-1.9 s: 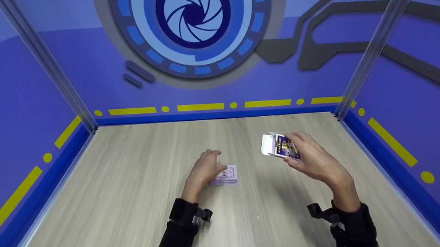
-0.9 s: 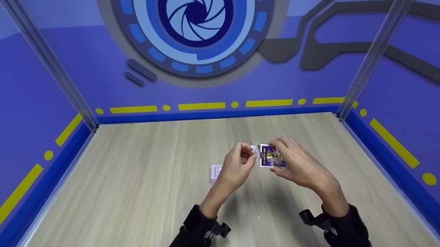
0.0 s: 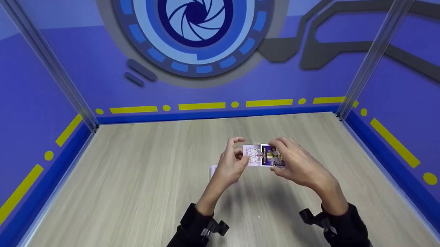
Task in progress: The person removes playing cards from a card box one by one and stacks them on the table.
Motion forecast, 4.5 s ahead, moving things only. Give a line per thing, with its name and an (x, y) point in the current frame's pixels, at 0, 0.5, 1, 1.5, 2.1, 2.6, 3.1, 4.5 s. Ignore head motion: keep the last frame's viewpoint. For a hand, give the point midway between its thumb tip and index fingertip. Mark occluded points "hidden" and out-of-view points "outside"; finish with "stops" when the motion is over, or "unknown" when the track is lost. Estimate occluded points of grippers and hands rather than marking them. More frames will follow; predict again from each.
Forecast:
purple and white card box: (272, 155) (271, 158) (277, 154) (289, 145) stops
pink patterned playing card: (255, 155) (250, 159) (240, 154) (222, 147) (219, 152) (226, 164) (226, 169) (222, 173)
left hand: (249, 151) (253, 162) (241, 156) (222, 150) (220, 154) (226, 166) (225, 173) (226, 146)
right hand: (272, 159) (270, 161) (278, 156) (290, 150) (293, 148) stops

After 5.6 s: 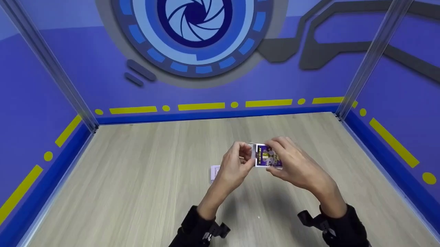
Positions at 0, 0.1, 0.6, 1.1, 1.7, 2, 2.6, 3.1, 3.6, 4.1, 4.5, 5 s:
purple and white card box: (268, 156) (267, 156) (267, 158) (270, 156) (273, 155) (276, 152) (288, 145) (291, 144) (289, 150) (287, 154) stops
pink patterned playing card: (253, 155) (252, 156) (251, 157) (251, 155) (250, 156) (240, 152) (227, 149) (226, 153) (226, 162) (226, 168) (225, 170) (225, 172)
left hand: (254, 157) (254, 158) (252, 155) (249, 154) (250, 159) (238, 155) (225, 153) (226, 156) (227, 165) (226, 171) (225, 174) (224, 176)
right hand: (268, 160) (267, 161) (266, 161) (269, 159) (272, 158) (277, 154) (289, 149) (291, 148) (290, 154) (289, 157) stops

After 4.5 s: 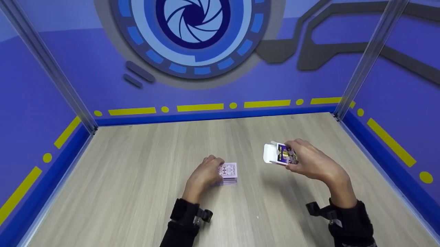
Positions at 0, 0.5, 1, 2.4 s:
purple and white card box: (285, 154) (285, 156) (283, 158) (270, 169)
left hand: (224, 174) (224, 176) (224, 177) (207, 153)
right hand: (288, 158) (287, 160) (286, 162) (272, 172)

